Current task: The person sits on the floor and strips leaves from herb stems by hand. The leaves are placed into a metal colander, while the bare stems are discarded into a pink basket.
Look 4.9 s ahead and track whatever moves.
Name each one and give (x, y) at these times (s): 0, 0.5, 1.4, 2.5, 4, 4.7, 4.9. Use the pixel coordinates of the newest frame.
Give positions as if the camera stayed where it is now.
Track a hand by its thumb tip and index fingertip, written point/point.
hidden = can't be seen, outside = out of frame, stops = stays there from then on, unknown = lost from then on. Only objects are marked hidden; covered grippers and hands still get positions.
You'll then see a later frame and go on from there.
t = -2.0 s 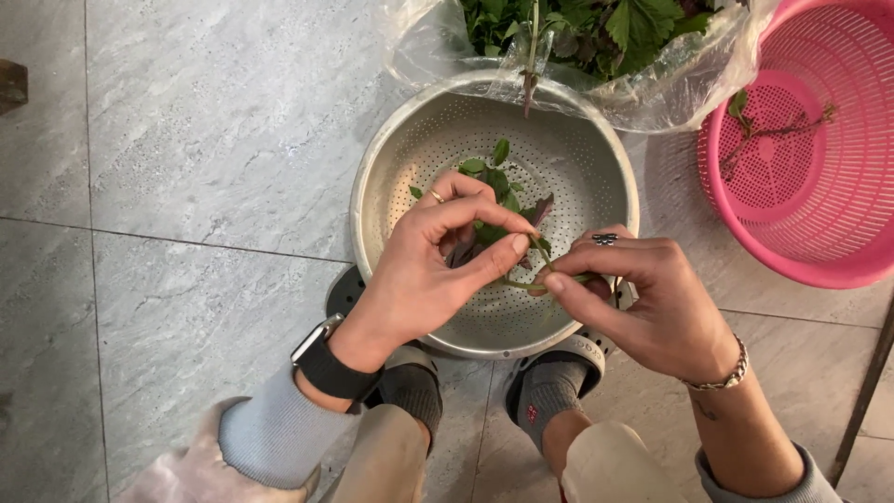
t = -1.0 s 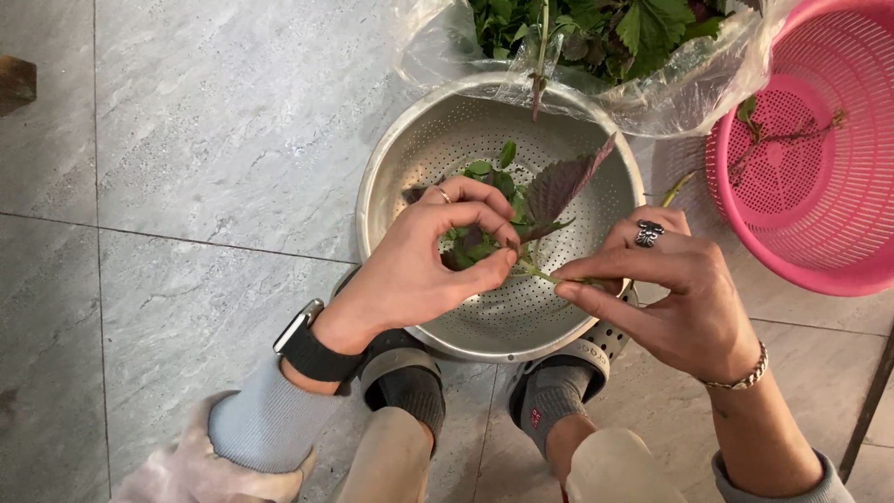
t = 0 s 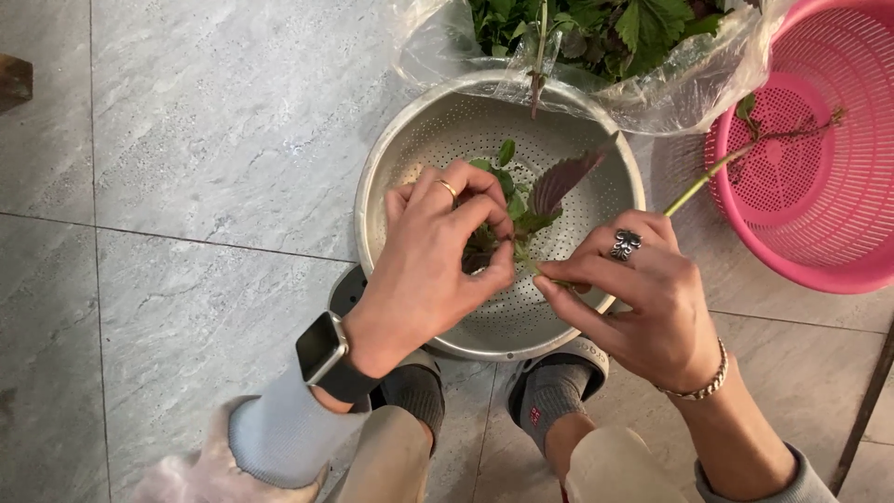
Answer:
thin green herb stem: (636, 240) (643, 238) (640, 242) (636, 243) (614, 261) (741, 238) (846, 214)
left hand: (506, 247)/(500, 242) (507, 237)/(501, 233) (481, 214)/(478, 210) (501, 238)/(499, 239) (515, 249)/(522, 249) (472, 208)/(460, 186) (467, 210)/(467, 190)
right hand: (540, 277)/(545, 275) (540, 273)/(545, 262) (550, 270)/(555, 263) (544, 268)/(550, 264) (548, 291)/(554, 283) (725, 169)/(711, 175) outside/(885, 115)

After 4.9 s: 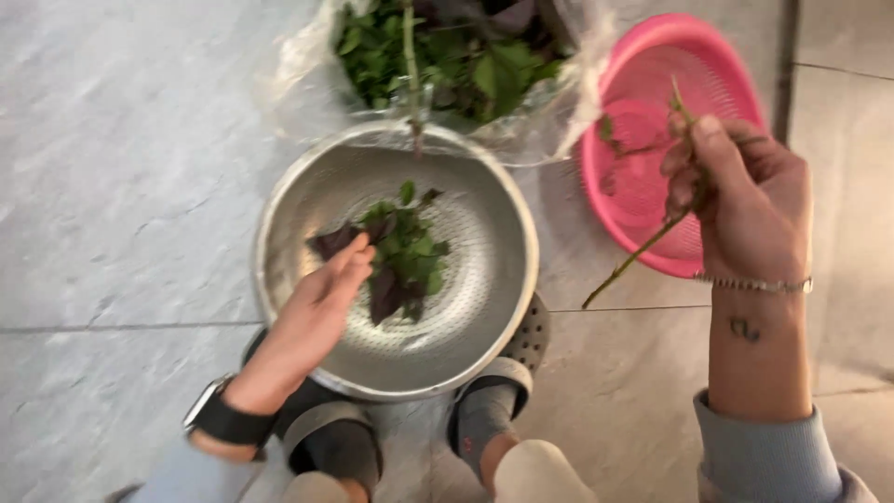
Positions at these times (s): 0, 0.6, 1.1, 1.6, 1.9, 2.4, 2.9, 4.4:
thin green herb stem: (675, 218) (637, 191) stops
long herb stem with purple and green leaves: (409, 49) (409, 49) (409, 49) (393, 21) (387, 62) (366, 157) (362, 173) (357, 165)
left hand: (359, 256)/(365, 234) (363, 263)/(375, 237) (380, 270)/(404, 282) (367, 256)/(400, 276) (364, 257)/(383, 257) (401, 283)/(387, 254) (400, 287)/(378, 259) (374, 273)/(366, 254)
right hand: (697, 124)/(680, 138) (661, 90)/(675, 97) (480, 147)/(483, 144) (405, 149)/(402, 162) (413, 210)/(406, 229) (411, 324)/(420, 336) (405, 336)/(416, 346) (409, 334)/(420, 347)

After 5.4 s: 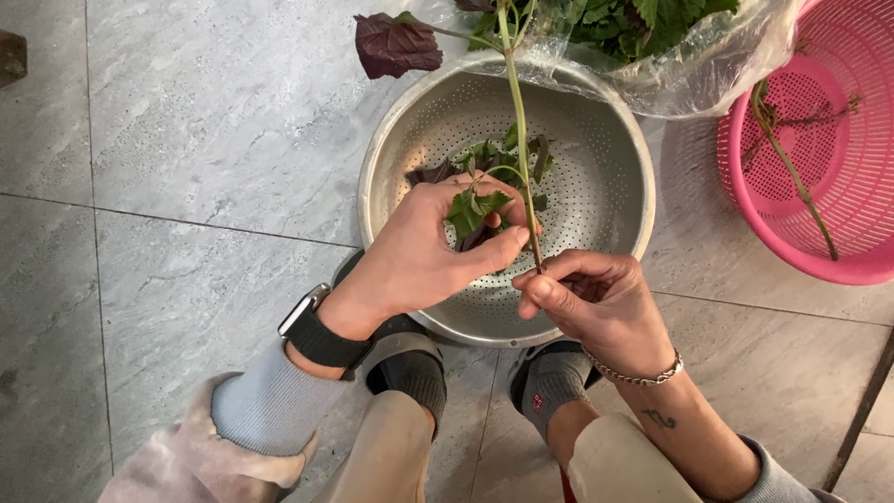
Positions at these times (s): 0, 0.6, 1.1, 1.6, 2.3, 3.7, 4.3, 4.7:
long herb stem with purple and green leaves: (514, 84) (512, 78) (532, 72) (524, 74) (604, 135) (599, 112) (587, 114) (601, 110)
left hand: (523, 233)/(526, 234) (522, 231)/(525, 228) (465, 162)/(526, 191) (532, 221)/(521, 224) (550, 257)/(532, 242) (510, 219)/(507, 211) (503, 220)/(508, 212) (513, 226)/(517, 194)
right hand: (529, 283)/(530, 294) (532, 281)/(532, 297) (530, 284)/(536, 295) (525, 282)/(525, 279) (550, 245)/(551, 233) (565, 242)/(575, 232) (561, 243)/(569, 233) (567, 235)/(566, 232)

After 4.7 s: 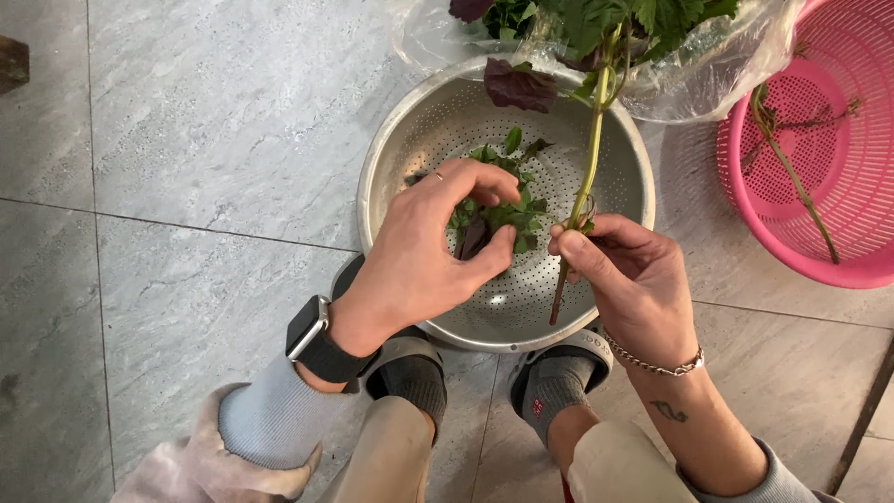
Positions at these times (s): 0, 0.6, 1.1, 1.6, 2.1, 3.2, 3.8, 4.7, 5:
long herb stem with purple and green leaves: (598, 115) (593, 115) (599, 115) (594, 118) (590, 118) (539, 125) (533, 133) (523, 140) (520, 140)
left hand: (511, 231)/(515, 199) (498, 212)/(505, 212) (487, 204)/(504, 199) (511, 237)/(510, 234) (497, 209)/(501, 208) (538, 237)/(527, 237) (524, 240)/(523, 239) (500, 195)/(521, 185) (535, 223)/(539, 207)
right hand: (565, 240)/(564, 237) (566, 240)/(565, 237) (568, 241)/(564, 241) (566, 245)/(562, 240) (562, 244)/(566, 241) (547, 263)/(566, 241) (551, 254)/(566, 242) (547, 262)/(561, 249) (537, 270)/(549, 261)

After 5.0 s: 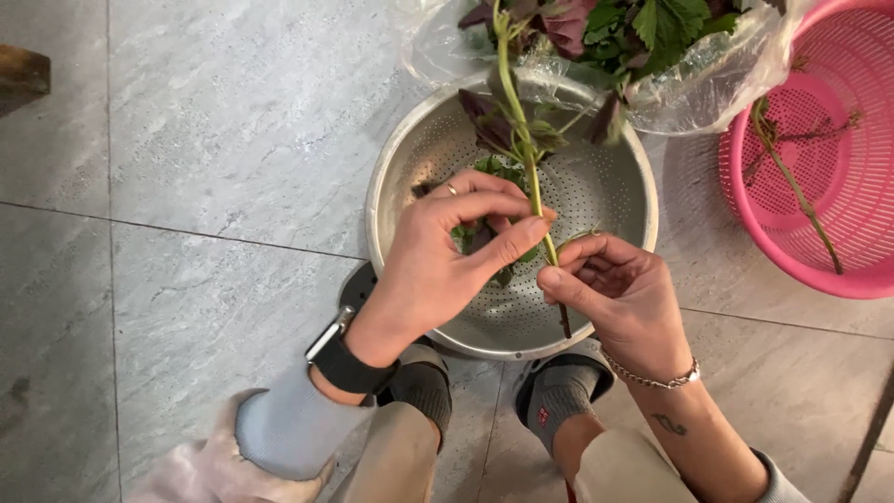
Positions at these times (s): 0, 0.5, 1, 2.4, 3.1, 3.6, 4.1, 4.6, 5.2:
long herb stem with purple and green leaves: (527, 151) (569, 180) (567, 227) (548, 253) (559, 244) (555, 244) (560, 247) (555, 249) (582, 227)
left hand: (541, 231)/(544, 215) (567, 270)/(562, 258) (538, 229)/(555, 219) (529, 231)/(523, 237) (522, 245)/(517, 239) (541, 246)/(536, 234) (525, 250)/(524, 242) (521, 248)/(522, 238) (518, 247)/(514, 232)
right hand: (543, 277)/(554, 268) (579, 240)/(566, 223) (561, 256)/(563, 251) (543, 270)/(548, 272) (559, 260)/(556, 253) (559, 260)/(554, 250) (554, 262)/(558, 252) (551, 267)/(555, 257) (583, 238)/(572, 247)

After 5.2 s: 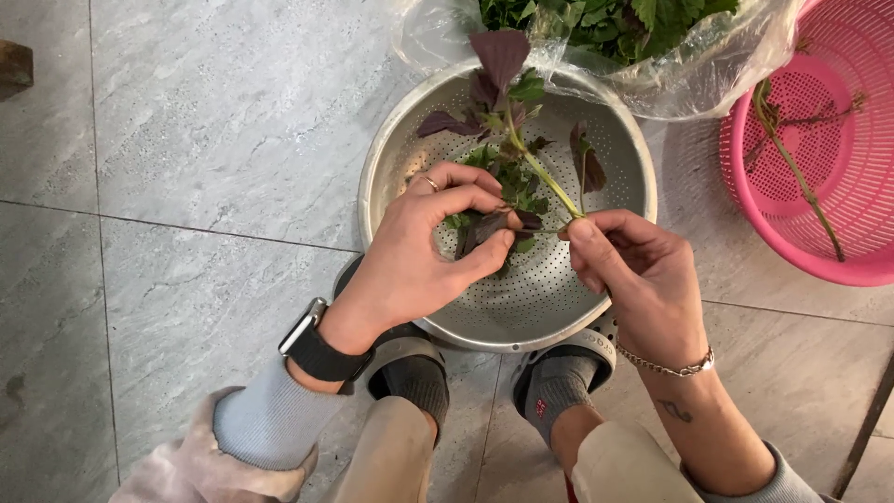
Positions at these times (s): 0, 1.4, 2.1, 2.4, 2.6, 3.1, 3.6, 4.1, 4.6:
long herb stem with purple and green leaves: (576, 217) (593, 208) (578, 212) (581, 213) (584, 212) (577, 230) (596, 240) (604, 252) (602, 262)
left hand: (510, 238)/(506, 223) (508, 208)/(506, 166) (504, 204)/(509, 196) (481, 186)/(485, 198) (483, 199)/(493, 187) (492, 183)/(486, 155) (506, 221)/(500, 207) (532, 247)/(531, 235) (519, 245)/(519, 245)
right hand: (577, 228)/(566, 237) (589, 224)/(559, 257) (579, 229)/(551, 266) (580, 232)/(551, 265) (580, 231)/(551, 262) (571, 246)/(552, 271) (578, 243)/(579, 195) (567, 254)/(562, 238) (560, 265)/(551, 250)

